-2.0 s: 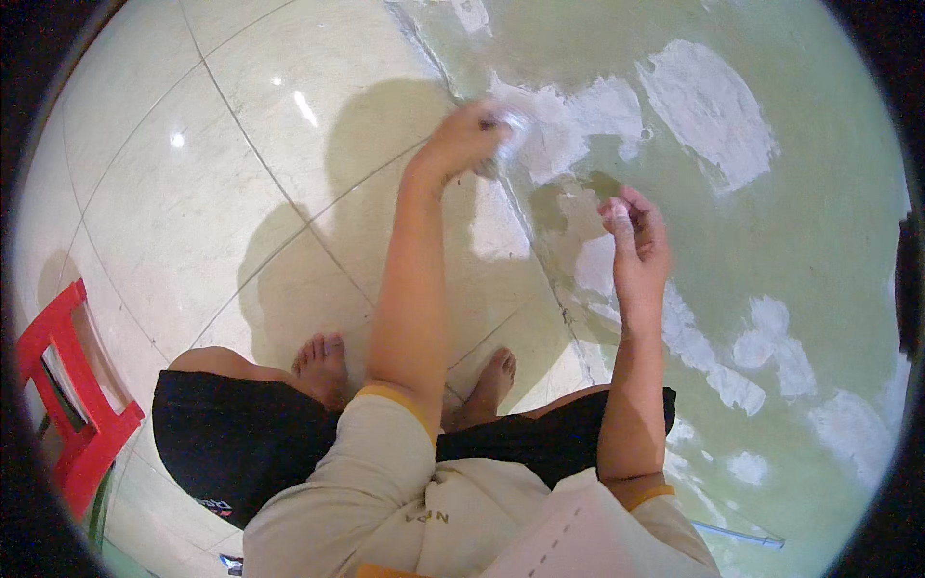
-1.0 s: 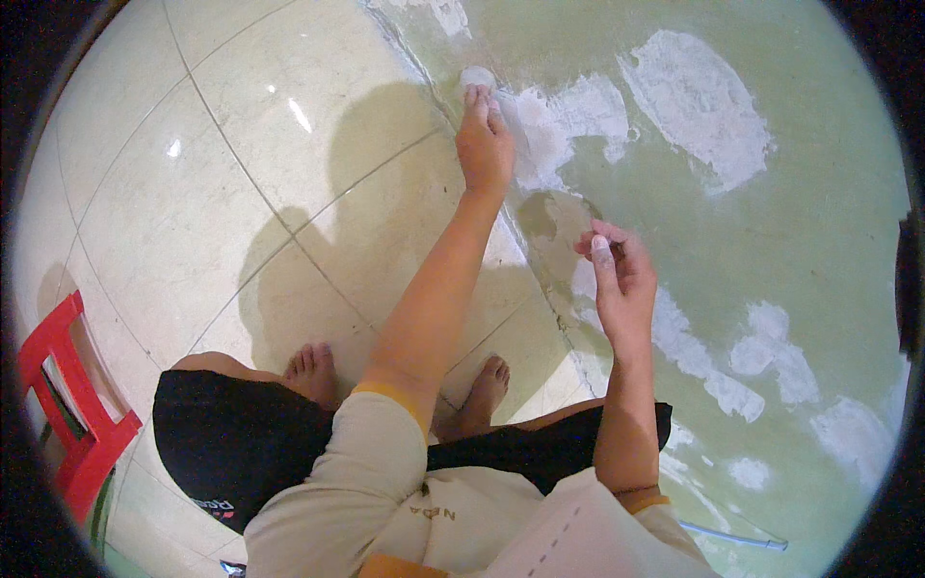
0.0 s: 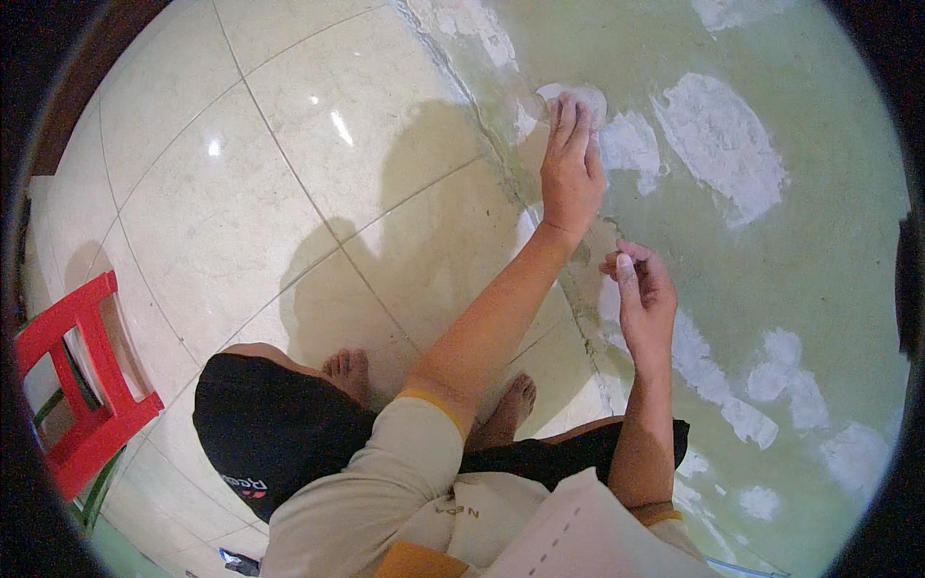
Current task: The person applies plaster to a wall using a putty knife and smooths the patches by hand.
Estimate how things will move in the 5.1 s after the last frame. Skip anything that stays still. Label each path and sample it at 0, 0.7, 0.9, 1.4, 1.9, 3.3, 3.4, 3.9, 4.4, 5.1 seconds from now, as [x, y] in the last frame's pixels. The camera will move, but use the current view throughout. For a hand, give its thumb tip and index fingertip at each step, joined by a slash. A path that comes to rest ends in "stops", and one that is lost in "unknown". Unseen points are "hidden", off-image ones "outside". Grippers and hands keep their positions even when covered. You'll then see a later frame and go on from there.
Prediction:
white folded sandpaper: [574, 101] [561, 124] [575, 129] [539, 127] [510, 112] [555, 129] [528, 125] [559, 134] [599, 182] [571, 272]
left hand: [584, 141]/[582, 109] [577, 163]/[575, 130] [585, 165]/[580, 133] [553, 159]/[546, 133] [521, 133]/[507, 112] [560, 164]/[557, 129] [544, 162]/[540, 125] [563, 177]/[566, 142] [593, 212]/[594, 180] [575, 273]/[574, 263]
right hand: [624, 261]/[620, 252] [628, 269]/[625, 258] [630, 268]/[628, 256] [629, 268]/[626, 255] [619, 267]/[617, 255] [618, 274]/[617, 260] [615, 276]/[614, 262] [628, 275]/[625, 263] [664, 268]/[655, 258] [678, 248]/[665, 238]

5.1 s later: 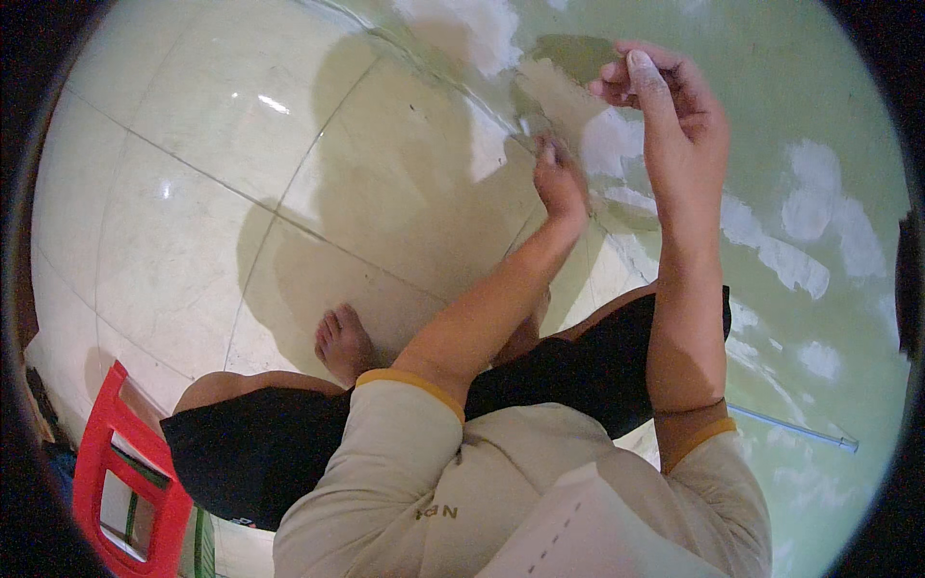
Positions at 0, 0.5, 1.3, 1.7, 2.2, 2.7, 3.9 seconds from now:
white folded sandpaper: [543, 140] [539, 141] [489, 106] [539, 134] [500, 101] [546, 168] [628, 248]
left hand: [549, 140]/[545, 130] [551, 141]/[547, 140] [500, 108]/[499, 109] [545, 132]/[546, 139] [517, 107]/[522, 105] [544, 160]/[540, 162] [366, 161]/[369, 159]
right hand: [641, 57]/[622, 52] [651, 74]/[637, 64] [641, 86]/[625, 74] [624, 78]/[610, 66] [755, 150]/[730, 138] [578, 220]/[551, 219] [643, 253]/[638, 245]

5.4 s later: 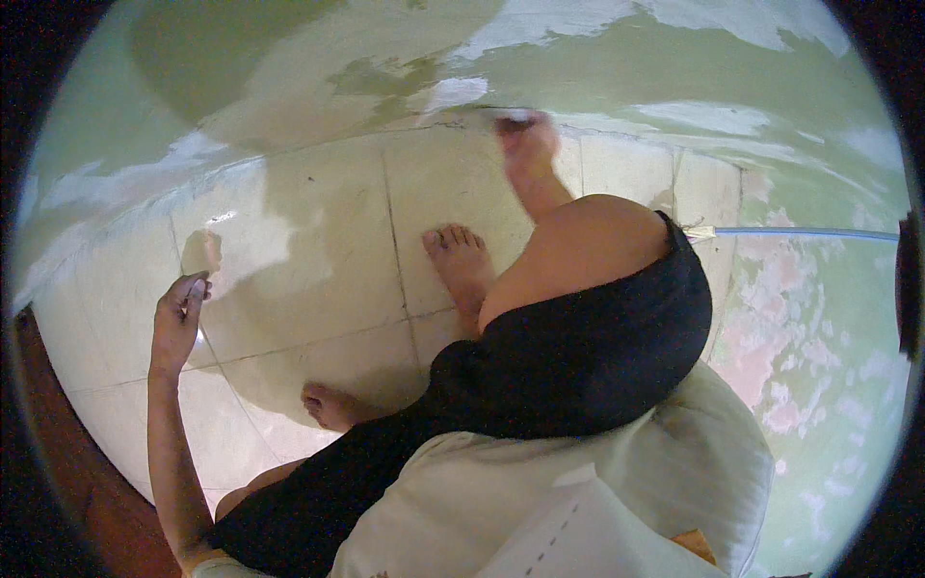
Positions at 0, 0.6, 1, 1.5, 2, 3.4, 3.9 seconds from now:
white folded sandpaper: [516, 116] [569, 119] [604, 125] [550, 121] [580, 125] [608, 131] [609, 126]
left hand: [201, 287]/[206, 279] [188, 295]/[194, 290] [205, 294]/[211, 287] [202, 298]/[207, 292] [202, 306]/[208, 302] [213, 306]/[218, 304] [178, 275]/[186, 268]
right hand: [532, 113]/[522, 109] [590, 117]/[582, 112] [621, 123]/[614, 120] [583, 118]/[570, 114] [614, 123]/[604, 120] [609, 131]/[621, 123] [613, 121]/[615, 119]

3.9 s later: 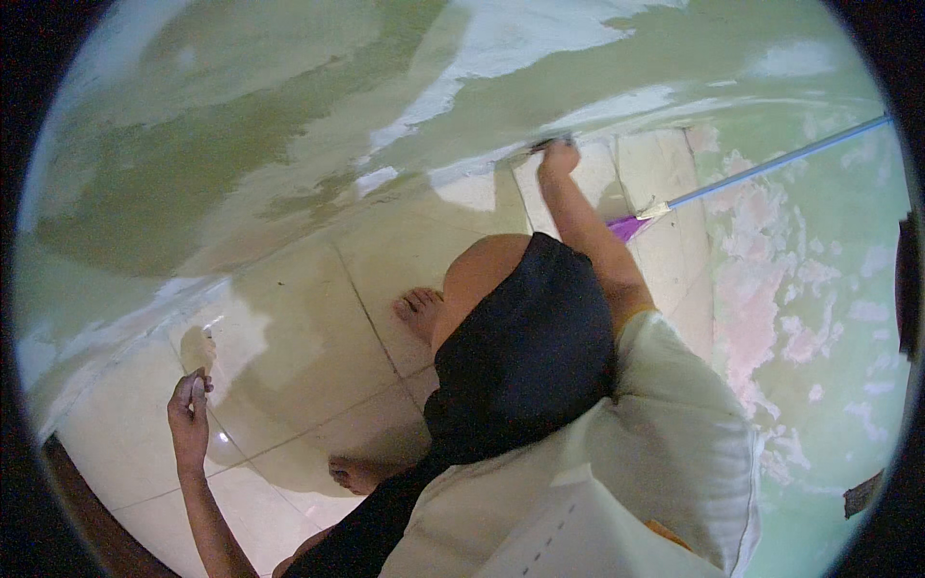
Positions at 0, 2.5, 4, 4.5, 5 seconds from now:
white folded sandpaper: [551, 143] [561, 131] [577, 132] [585, 136] [578, 119]
right hand: [552, 137]/[555, 133] [562, 129]/[552, 131] [576, 130]/[569, 132] [581, 133]/[568, 133] [575, 118]/[565, 117]

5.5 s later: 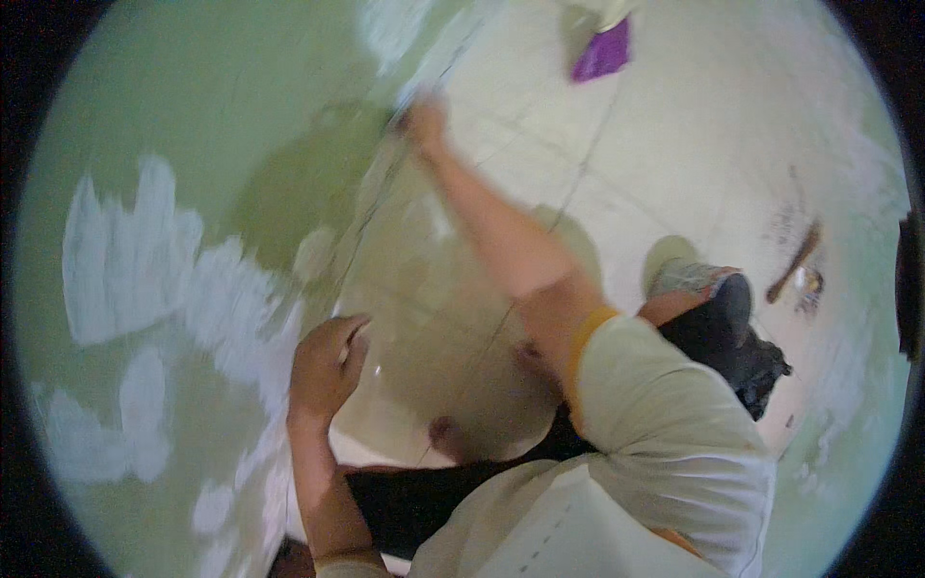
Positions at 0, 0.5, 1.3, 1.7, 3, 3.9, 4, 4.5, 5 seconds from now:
white folded sandpaper: [412, 104] [382, 147] [339, 237] [350, 219] [360, 184] [292, 228] [305, 215] [330, 209] [268, 284]
left hand: [359, 343]/[360, 322] [339, 371]/[335, 357] [326, 392]/[320, 374] [319, 401]/[313, 381] [317, 408]/[310, 387] [331, 421]/[325, 399] [331, 422]/[325, 397] [332, 418]/[327, 395] [327, 412]/[321, 392]
right hand: [412, 95]/[414, 98] [369, 150]/[372, 148] [348, 210]/[357, 207] [356, 208]/[359, 211] [347, 192]/[349, 197] [290, 233]/[295, 221] [293, 241]/[297, 225] [303, 231]/[308, 223] [269, 293]/[278, 286]

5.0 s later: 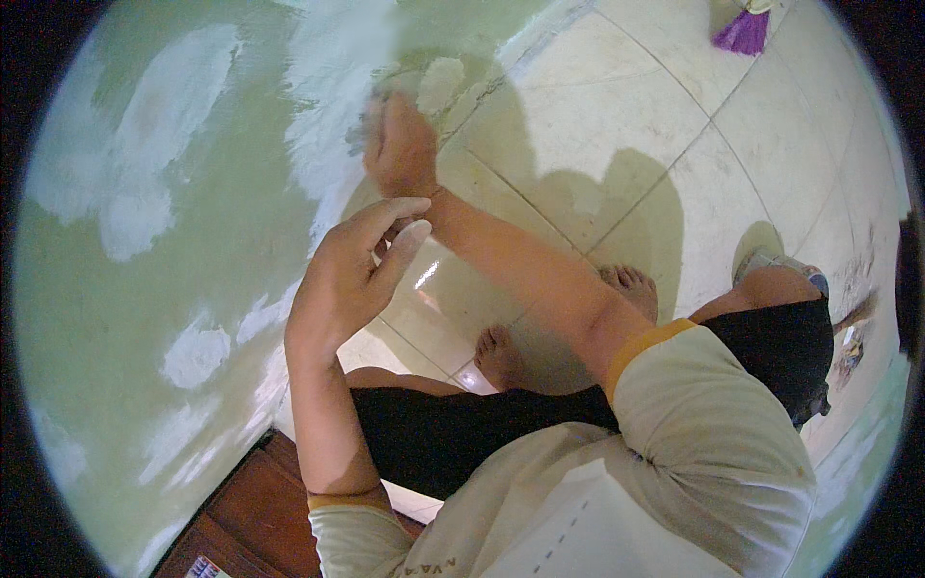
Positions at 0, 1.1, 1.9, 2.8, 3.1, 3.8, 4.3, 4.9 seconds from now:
white folded sandpaper: [387, 92] [478, 52] [430, 89] [455, 101] [460, 106] [471, 73] [446, 51] [489, 58]
left hand: [418, 235]/[416, 211] [371, 230]/[381, 212] [358, 232]/[375, 220] [392, 238]/[400, 213] [392, 233]/[398, 208] [396, 243]/[401, 219] [389, 253]/[394, 226] [403, 249]/[408, 223]
right hand: [386, 100]/[396, 99] [453, 61]/[458, 61] [413, 107]/[419, 104] [437, 102]/[445, 103] [438, 105]/[444, 105] [435, 77]/[442, 80] [425, 64]/[434, 57] [468, 61]/[479, 54]

